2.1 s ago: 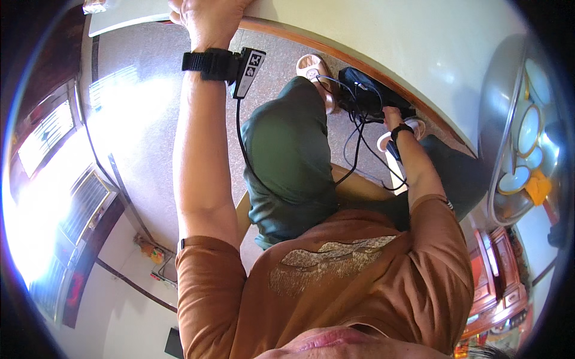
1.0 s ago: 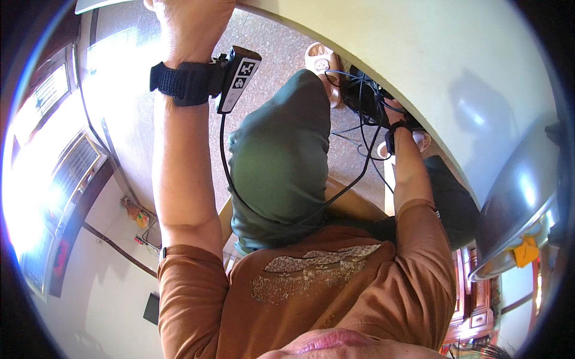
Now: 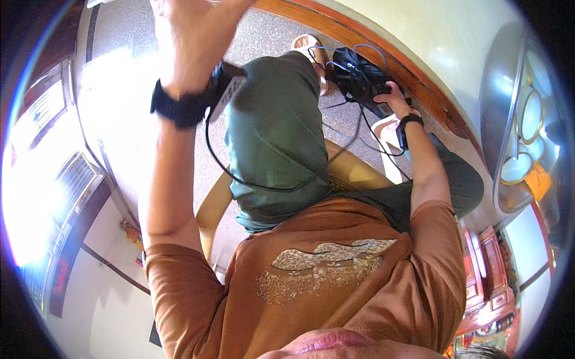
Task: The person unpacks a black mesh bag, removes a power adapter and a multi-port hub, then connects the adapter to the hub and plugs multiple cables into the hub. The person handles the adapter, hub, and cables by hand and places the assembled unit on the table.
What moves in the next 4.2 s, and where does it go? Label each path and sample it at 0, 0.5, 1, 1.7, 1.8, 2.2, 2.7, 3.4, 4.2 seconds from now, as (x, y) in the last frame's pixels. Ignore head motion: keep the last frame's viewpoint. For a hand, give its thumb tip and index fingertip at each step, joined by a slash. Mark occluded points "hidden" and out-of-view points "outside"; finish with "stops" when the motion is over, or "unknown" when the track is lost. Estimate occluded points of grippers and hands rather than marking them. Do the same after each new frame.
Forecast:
black mesh bag: (359, 75) (356, 72) (357, 72) (380, 78) (380, 79) (383, 84) (387, 80) (391, 73) (340, 84)
black multi-port hub box: (379, 99) (371, 88) (369, 90) (374, 107) (378, 108) (383, 121) (392, 134) (400, 152) (389, 233)
bunch of short black connector cables: hidden hidden hidden (356, 111) (360, 111) (358, 129) (362, 145) (370, 164) (319, 269)
left hand: outside (323, 98)/(312, 58) (344, 82)/(329, 59) (356, 105)/(358, 101) (340, 99)/(341, 97) (343, 83)/(341, 82) (363, 88)/(360, 66) (398, 99)/(372, 66) (370, 86)/(364, 76)
right hand: (375, 98)/(385, 83) (371, 95)/(383, 79) (371, 94)/(378, 82) (375, 114)/(381, 98) (378, 116)/(384, 99) (385, 129)/(392, 108) (397, 137)/(402, 108) (401, 159)/(417, 122) (398, 232)/(417, 206)

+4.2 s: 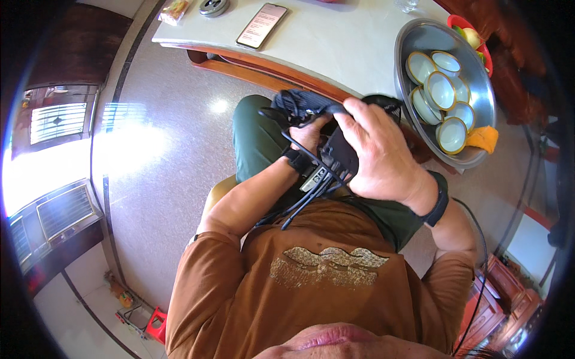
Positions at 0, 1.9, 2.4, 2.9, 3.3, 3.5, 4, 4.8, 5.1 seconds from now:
black mesh bag: (310, 105) (332, 37) stops
black multi-port hub box: (343, 151) (377, 24) (382, 19) (366, 11) (363, 45) (350, 57) (316, 58) (313, 66) (316, 68)
coiled black cable: hidden (276, 155) (213, 145) (185, 129) (219, 141) (226, 120) stops
bunch of short black connector cables: (307, 196) (348, 77) (353, 70) (323, 73) (329, 102) (320, 103) (302, 91) hidden hidden
left hand: (330, 113)/(327, 110) (260, 128)/(263, 110) (204, 144)/(211, 119) (183, 146)/(191, 138) (213, 158)/(217, 156) (233, 123)/(212, 106) (319, 61)/(319, 52) (308, 68)/(306, 59) (312, 72)/(310, 62)
right hand: (354, 161)/(342, 114) (381, 44)/(363, 2) (390, 37)/outside (375, 35)/outside (362, 65)/(353, 19) (355, 68)/(341, 28) (330, 78)/(329, 38) (330, 94)/(333, 83) (345, 80)/(364, 56)

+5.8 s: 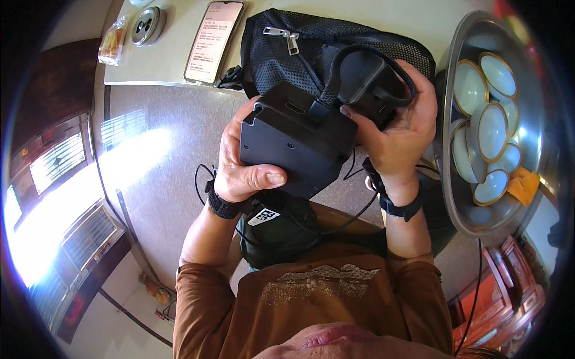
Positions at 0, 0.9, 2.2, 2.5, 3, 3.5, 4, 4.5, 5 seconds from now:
black multi-port hub box: (295, 142) (267, 272) (273, 190) (286, 221) (230, 154) (252, 219) (259, 268) (239, 223) (248, 203)
dark gray power adapter brick: (370, 88) (391, 122) (369, 100) (360, 107) (334, 116) (366, 106) (400, 118) (390, 135) (385, 138)
left hand: (281, 180)/(277, 98) (238, 299)/(268, 231) (262, 251)/(244, 125) (274, 270)/(267, 153) (209, 186)/(214, 120) (238, 266)/(227, 164) (245, 281)/(257, 245) (239, 283)/(206, 177) (223, 271)/(209, 138)
right hand: (347, 109)/(391, 64) (378, 138)/(428, 108) (354, 110)/(374, 98) (342, 121)/(354, 97) (334, 127)/(330, 98) (373, 100)/(377, 85) (378, 108)/(426, 120) (354, 143)/(428, 124) (344, 155)/(422, 109)

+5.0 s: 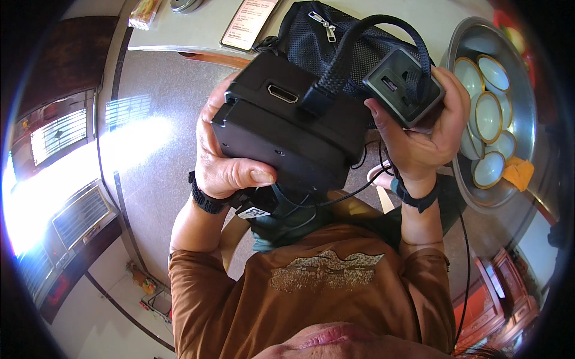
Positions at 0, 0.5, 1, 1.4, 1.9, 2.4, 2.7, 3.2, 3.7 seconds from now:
black multi-port hub box: (292, 124) (291, 107) (290, 78) (311, 111) (328, 137) (330, 134) (327, 106) (290, 62) (298, 63)
dark gray power adapter brick: (404, 88) (390, 84) (404, 91) (423, 139) (413, 143) (409, 142) (420, 129) (419, 136) (422, 113)
left hand: (260, 183)/(256, 75) (244, 162)/(263, 69) (226, 87)/(290, 52) (278, 155)/(289, 52) (319, 177)/(322, 73) (321, 174)/(324, 70) (298, 135)/(309, 59) (226, 61)/(273, 43) (231, 61)/(285, 47)
right hand: (370, 105)/(430, 65) (370, 95)/(410, 60) (420, 72)/(420, 36) (416, 185)/(432, 37) (381, 184)/(400, 76) (377, 180)/(395, 76) (383, 164)/(427, 49) (421, 80)/(377, 80) (424, 83)/(376, 73)

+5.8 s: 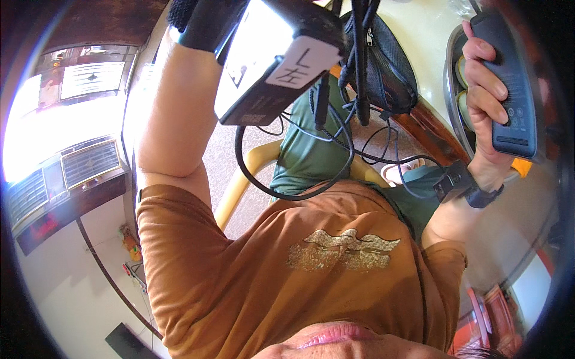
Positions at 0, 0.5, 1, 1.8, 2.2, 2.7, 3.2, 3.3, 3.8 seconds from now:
black multi-port hub box: hidden hidden hidden outside (355, 7) (334, 35) (355, 6) (369, 4) (375, 27)
dark gray power adapter brick: (505, 85) (493, 78) (481, 71) (498, 114) (468, 113) (445, 117) (417, 83) (417, 90) (441, 95)
bunch of short black connector cables: hidden (412, 0) (390, 10) (318, 95) (332, 116) (335, 124) (353, 70) (361, 66) (374, 86)
right hand: (536, 86)/(459, 22) (529, 79)/(450, 28) (510, 68)/(438, 28) (543, 140)/(462, 49) (420, 157)/(498, 80) (404, 136)/(481, 96) (395, 117)/(432, 53) (404, 116)/(430, 55) (473, 103)/(415, 46)

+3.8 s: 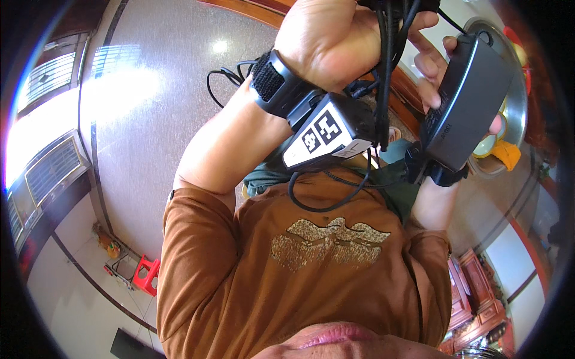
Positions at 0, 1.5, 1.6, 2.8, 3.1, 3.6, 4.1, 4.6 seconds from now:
black multi-port hub box: (400, 4) (429, 29) (431, 29) (417, 52) (421, 50) (418, 58) stops
dark gray power adapter brick: (465, 103) (461, 115) (460, 116) (464, 157) (460, 158) (452, 147) (455, 141) (450, 140)
bunch of short black connector cables: (386, 76) (415, 124) (418, 124) (422, 150) (421, 148) (408, 158) (400, 148) (398, 138)
left hand: outside (399, 85)/(419, 72) (401, 84)/(418, 70) (406, 148)/(416, 133) (411, 147)/(421, 133) (422, 145)/(415, 132) (432, 127)/(411, 122) (436, 123)/(413, 126)
right hand: (503, 130)/(438, 34) (498, 149)/(423, 67) (489, 148)/(421, 70) (427, 161)/(485, 116) (428, 154)/(482, 116) (425, 158)/(474, 105) (431, 158)/(488, 97) (429, 162)/(480, 97)

